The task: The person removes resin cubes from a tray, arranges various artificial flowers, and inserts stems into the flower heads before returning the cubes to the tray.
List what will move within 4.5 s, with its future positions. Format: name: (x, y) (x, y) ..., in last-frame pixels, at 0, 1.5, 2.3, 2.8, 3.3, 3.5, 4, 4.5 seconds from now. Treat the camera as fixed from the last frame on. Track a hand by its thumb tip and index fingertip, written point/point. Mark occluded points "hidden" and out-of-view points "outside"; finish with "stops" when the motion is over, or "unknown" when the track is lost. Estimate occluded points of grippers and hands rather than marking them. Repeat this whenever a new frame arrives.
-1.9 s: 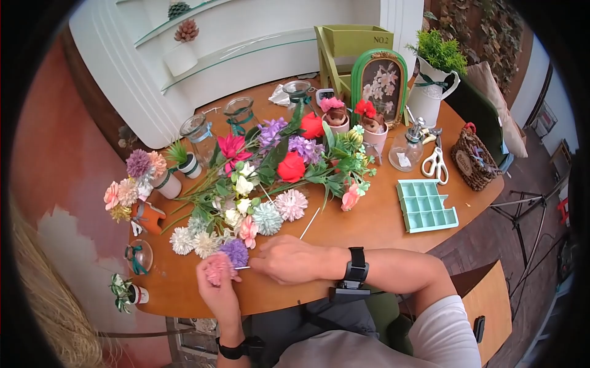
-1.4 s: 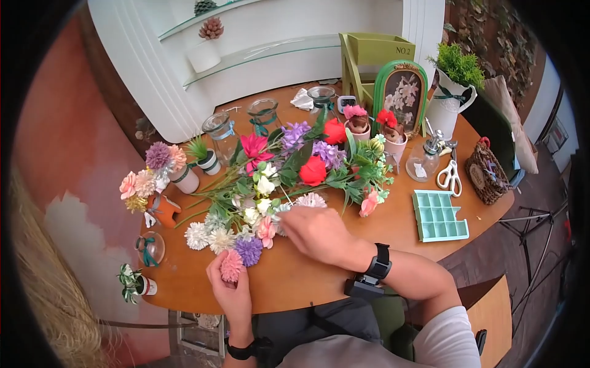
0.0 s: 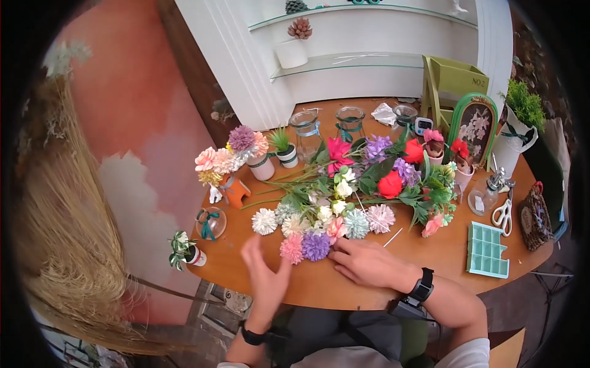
small peach rose: (206, 159) (213, 156) (336, 214) (259, 177) (276, 182) (282, 190) (278, 196) (278, 196)
thin white stem: hidden hidden (343, 230) (364, 204) (361, 212) hidden hidden hidden
left hand: (290, 255)/(262, 232) (219, 156)/(214, 148) (338, 219)/(340, 204) (270, 173)/(264, 164) (279, 186)/(270, 170) (282, 184)/(275, 176) (216, 175)/(197, 172) (223, 175)/(208, 166)
right hand: (338, 268)/(333, 256) (339, 269)/(339, 259) (346, 238)/(349, 233) (365, 216)/(369, 208) (375, 208)/(372, 199) (371, 212)/(366, 204) (370, 213)/(367, 209) (363, 222)/(360, 218)

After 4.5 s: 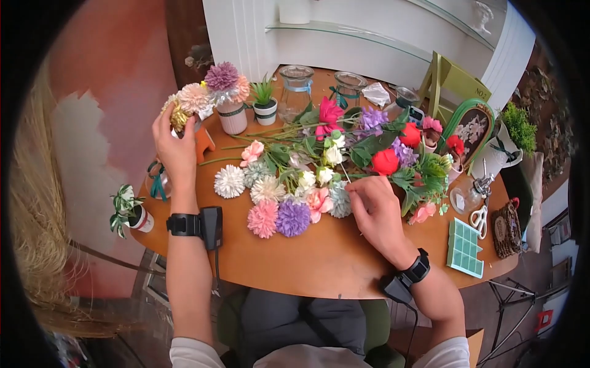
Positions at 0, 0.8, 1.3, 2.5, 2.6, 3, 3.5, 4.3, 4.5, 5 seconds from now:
mustard yellow pompom flower: (179, 114) (196, 110) (309, 186) (278, 155) stops
pale blush pompom flower: (194, 98) (194, 98) (194, 98) (194, 98) (194, 98) (194, 98) (194, 98) (191, 100) (193, 98) (287, 188)
thin white stem: hidden (242, 128) (329, 206) (349, 181) hidden hidden hidden hidden hidden hidden
left hand: (190, 119)/(173, 105) (182, 126)/(175, 118) (322, 194)/(322, 173) (271, 147)/(269, 137) (253, 134)/(251, 124) (196, 112)/(180, 104) (197, 112)/(203, 117) (190, 114)/(199, 112) (190, 115)/(198, 112) (256, 178)/(278, 166)
right hand: (355, 197)/(353, 192) (351, 196)/(352, 186) (333, 217)/(331, 207) (356, 194)/(356, 185) (354, 194)/(355, 187) (350, 199)/(351, 194) (350, 200)/(350, 195) (349, 200)/(350, 196) (348, 200)/(350, 195) (334, 221)/(346, 179)

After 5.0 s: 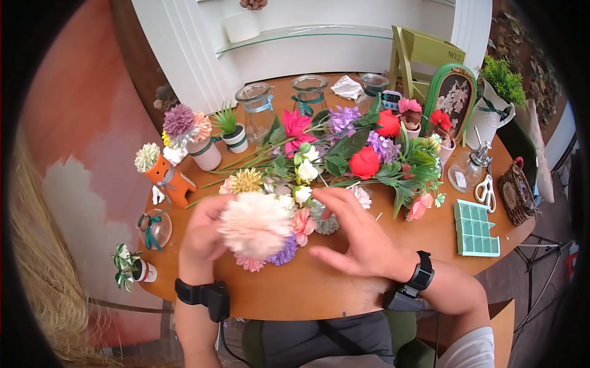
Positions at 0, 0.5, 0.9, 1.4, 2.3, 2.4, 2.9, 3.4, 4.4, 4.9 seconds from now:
pale blush pompom flower: (254, 224) (302, 224) (272, 225) (203, 177) (214, 189) stops
cream pompom flower: (147, 157) (147, 157) (147, 157) (147, 157) (147, 157) (147, 157) (149, 156) (146, 152) (276, 232) (190, 174)
thin white stem: hidden hidden (299, 235) (322, 199) hidden hidden hidden hidden hidden hidden
thin white stem: hidden hidden hidden hidden hidden hidden hidden hidden (308, 239) (319, 212)
left hand: (222, 222)/(246, 201) (248, 208)/(282, 182) (288, 236)/(293, 211) (212, 176)/(200, 164) (209, 171)/(205, 167) (181, 166)/(174, 161) (148, 157)/(141, 157) (136, 166)/(132, 165) (301, 244)/(303, 211) (209, 166)/(205, 159)
right hand: (315, 245)/(316, 199) (320, 248)/(323, 239) (314, 247)/(315, 238) (334, 213)/(337, 208) (341, 205)/(334, 194) (338, 208)/(333, 198) (333, 219)/(327, 210) (328, 221)/(325, 205) (314, 247)/(314, 239) (323, 230)/(323, 215)

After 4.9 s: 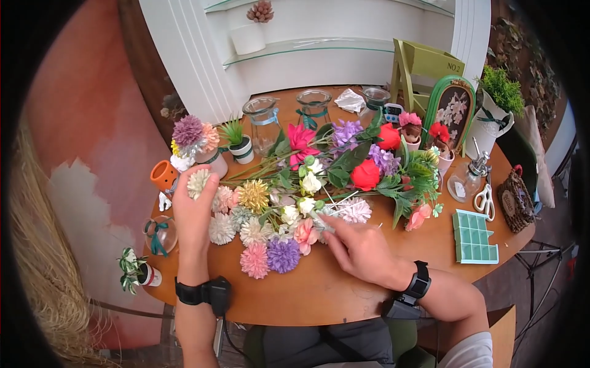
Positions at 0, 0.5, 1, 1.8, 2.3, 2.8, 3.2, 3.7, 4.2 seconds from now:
cream pompom flower: (199, 183) (214, 189) (225, 192) stops
mauve pompom flower: (188, 130) (188, 130) (188, 130) (190, 129) (215, 151) (302, 205) (246, 168) (238, 172) (233, 167)
thin white stem: (322, 222) (341, 202) hidden hidden hidden hidden hidden hidden hidden
thin white stem: hidden hidden hidden hidden (261, 161) (320, 225) (325, 214) hidden hidden
left hand: (218, 177)/(213, 169) (221, 185)/(200, 170) (230, 188)/(228, 183) (193, 134)/(182, 123) (197, 161)/(190, 154) (288, 210)/(287, 201) (241, 177)/(237, 170) (231, 176)/(227, 168) (206, 172)/(194, 155)
right hand: (326, 239)/(325, 225) (348, 209)/(349, 199) (353, 206)/(345, 197) (332, 239)/(325, 230) (329, 236)/(331, 213) (325, 237)/(328, 229) (332, 228)/(336, 224) (349, 206)/(345, 190) (344, 212)/(339, 204)

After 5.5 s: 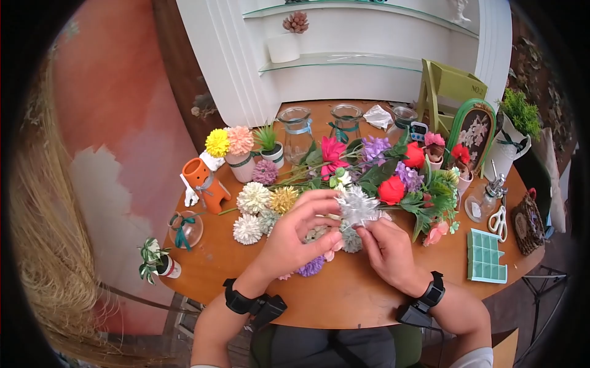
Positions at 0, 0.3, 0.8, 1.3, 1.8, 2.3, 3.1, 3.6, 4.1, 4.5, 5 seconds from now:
pale grey pompom flower: (357, 206) (333, 229) (303, 195) (242, 175) (242, 177) hidden hidden hidden hidden hidden hidden
bright yellow pompom flower: (218, 143) (218, 143) (218, 143) (218, 143) (218, 143) (218, 143) (196, 127) (362, 194) (322, 230) (253, 170) (296, 172)
thin white stem: hidden (346, 239) (339, 230) (363, 214) hidden hidden hidden hidden hidden hidden hidden
thin white stem: hidden hidden hidden hidden hidden hidden (218, 132) (364, 219) (339, 237) (355, 214) hidden
left hand: (340, 244)/(343, 203) (335, 241)/(343, 216) (301, 202)/(304, 185) (249, 179)/(237, 165) (251, 176)/(238, 163) (255, 173)/(234, 149) (242, 168)/(200, 139) (343, 256)/(350, 199) (334, 231)/(336, 217) (263, 178)/(253, 159) (266, 188)/(263, 156)
right hand: (358, 237)/(360, 229) (348, 249)/(348, 243) (350, 246)/(351, 242) (371, 221)/(376, 217) (376, 218)/(373, 205) (366, 229)/(363, 222) (364, 232)/(362, 221) (360, 232)/(369, 208) (352, 251)/(345, 235) (364, 233)/(363, 222) (371, 221)/(370, 205)

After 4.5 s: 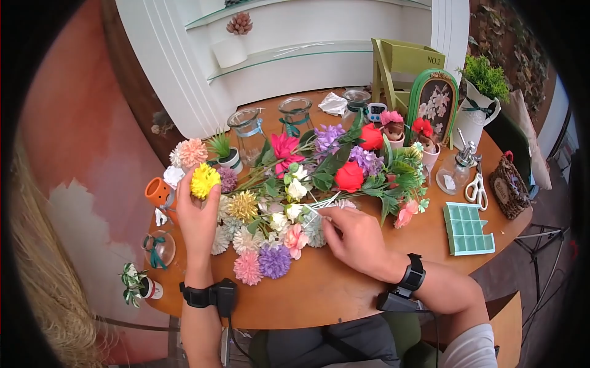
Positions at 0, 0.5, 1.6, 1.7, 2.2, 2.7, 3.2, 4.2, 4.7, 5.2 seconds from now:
bright yellow pompom flower: (205, 181) (249, 176) stops
salmon pompom flower: (192, 153) (192, 153) (190, 149) (190, 148) (327, 215) (280, 227) (216, 178) (228, 185) stops
white pompom flower: (176, 156) (176, 156) (176, 156) (176, 156) (176, 156) (176, 156) (176, 156) (176, 156) (176, 156) (183, 141)
thin white stem: hidden hidden hidden hidden hidden (301, 236) (320, 196) hidden hidden hidden
left hand: (216, 188)/(204, 170) (221, 197)/(213, 165) (222, 183)/(188, 158) (221, 182)/(183, 155) (322, 282)/(308, 206) (285, 233)/(286, 207) (213, 188)/(199, 170) (214, 183)/(197, 168) (202, 159)/(187, 140) (186, 141)/(181, 135)
right hand: (325, 226)/(323, 215) (331, 213)/(327, 197) (327, 219)/(323, 207) (328, 219)/(323, 207) (319, 243)/(312, 221) (312, 244)/(310, 235) (337, 209)/(330, 193) (333, 211)/(326, 202) (328, 219)/(323, 212) (328, 222)/(325, 213)

